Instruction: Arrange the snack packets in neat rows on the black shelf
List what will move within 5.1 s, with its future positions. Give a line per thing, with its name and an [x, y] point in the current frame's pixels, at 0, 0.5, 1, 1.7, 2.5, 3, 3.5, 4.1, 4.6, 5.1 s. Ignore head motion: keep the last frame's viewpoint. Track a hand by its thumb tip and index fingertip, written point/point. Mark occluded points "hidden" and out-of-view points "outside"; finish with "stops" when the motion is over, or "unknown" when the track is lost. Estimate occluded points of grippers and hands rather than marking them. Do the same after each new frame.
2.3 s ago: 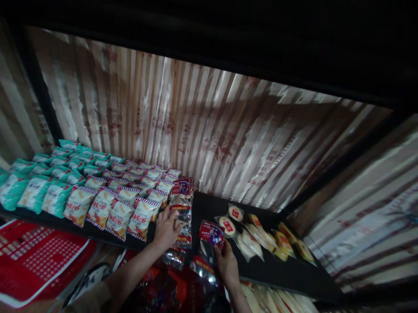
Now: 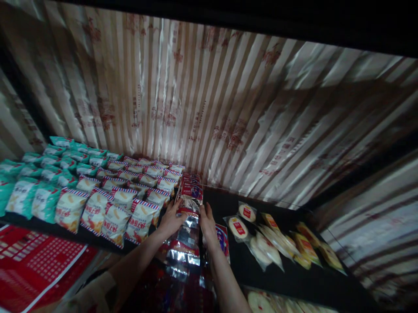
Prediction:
red and silver snack packet: [217, 253] [217, 253] [217, 253] [217, 253] [217, 253] [217, 253] [217, 253] [214, 283] [218, 306] outside

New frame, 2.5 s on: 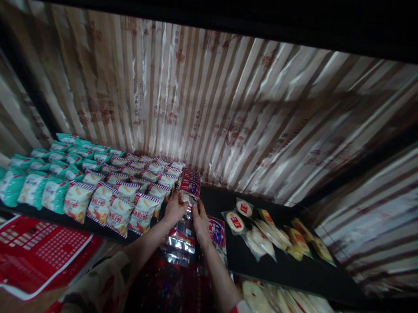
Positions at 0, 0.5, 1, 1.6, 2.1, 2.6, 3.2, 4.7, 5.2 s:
red and silver snack packet: [216, 240] [216, 240] [216, 240] [210, 260] [212, 270] [201, 296] outside [170, 247] [173, 241]
left hand: [186, 202]/[180, 192] [186, 201]/[181, 192] [184, 206]/[176, 194] outside outside outside outside/[178, 308] [165, 261]/[167, 259] [166, 255]/[168, 253]
right hand: [195, 203]/[199, 199] [195, 203]/[199, 198] [204, 213]/[206, 207] [215, 263]/[219, 251] [215, 265]/[222, 253] unknown

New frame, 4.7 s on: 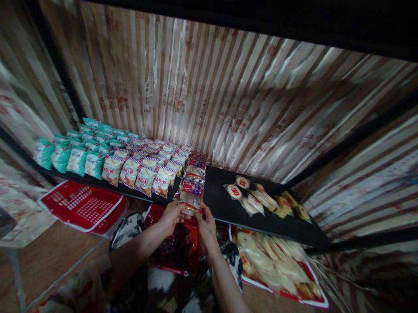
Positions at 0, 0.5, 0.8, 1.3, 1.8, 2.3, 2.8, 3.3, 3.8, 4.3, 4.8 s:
left hand: [186, 206]/[187, 205] [186, 203]/[187, 202] [186, 203]/[186, 202] [186, 198]/[184, 199] [185, 196]/[183, 198] [188, 195]/[184, 199] [188, 194]/[184, 196] [186, 193]/[182, 195] [180, 196]/[178, 197] [168, 247]/[171, 246] [169, 248]/[173, 247]
right hand: [197, 210]/[199, 201] [197, 208]/[199, 199] [197, 209]/[200, 199] [196, 205]/[199, 198] [196, 204]/[197, 198] [201, 184]/[199, 180] [188, 175]/[190, 168] [188, 175]/[190, 168] [200, 179]/[199, 173] [186, 241]/[182, 237] unknown

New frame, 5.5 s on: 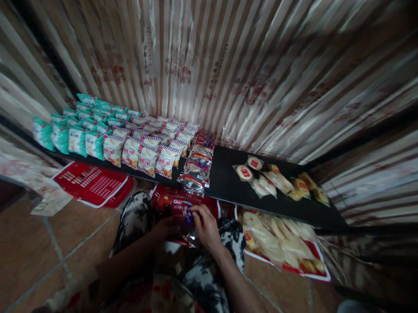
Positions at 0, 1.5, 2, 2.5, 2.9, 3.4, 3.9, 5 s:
red and silver snack packet: [186, 219] [198, 194] [195, 182] [195, 185] [208, 187] [218, 170] [200, 162] [201, 163]
left hand: [183, 229]/[184, 223] [192, 199]/[189, 195] [185, 190]/[183, 186] [186, 195]/[184, 193] [194, 198]/[193, 195] [183, 190]/[184, 187] [188, 177]/[191, 167] [194, 170]/[191, 160]
right hand: [195, 214]/[189, 212] [206, 202]/[214, 190] [202, 190]/[208, 181] [202, 194]/[209, 186] [214, 201]/[224, 190] [223, 177]/[233, 169] [205, 169]/[211, 160] [205, 168]/[210, 159]

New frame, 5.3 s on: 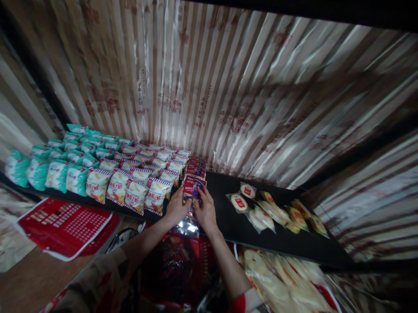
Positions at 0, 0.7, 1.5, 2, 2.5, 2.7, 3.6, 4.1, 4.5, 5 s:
red and silver snack packet: hidden hidden [170, 251] [169, 256] [172, 250] [170, 252] [191, 254] [203, 232] [207, 185] [199, 168]
left hand: [189, 200]/[185, 187] [169, 220]/[176, 216] [164, 260]/[168, 254] unknown
right hand: [196, 199]/[197, 188] [214, 218]/[216, 210] unknown

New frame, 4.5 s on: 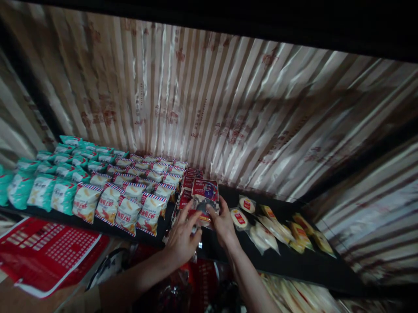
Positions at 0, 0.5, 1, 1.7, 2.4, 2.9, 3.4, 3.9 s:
red and silver snack packet: [204, 201] [196, 181] stops
red and silver snack packet: hidden hidden hidden hidden hidden [163, 288] [167, 281] [174, 279]
left hand: [197, 230]/[201, 213] [193, 198]/[199, 189] [194, 191]/[195, 184] [193, 189]/[194, 184] outside [154, 309]/[159, 302] [166, 303]/[167, 295] [159, 296]/[160, 300]
right hand: [209, 204]/[218, 195] [201, 183]/[202, 179] [199, 180]/[199, 179] [198, 178]/[198, 177] [216, 270]/[213, 263] [167, 308]/[161, 291] [168, 308]/[162, 294] [169, 308]/[158, 291]

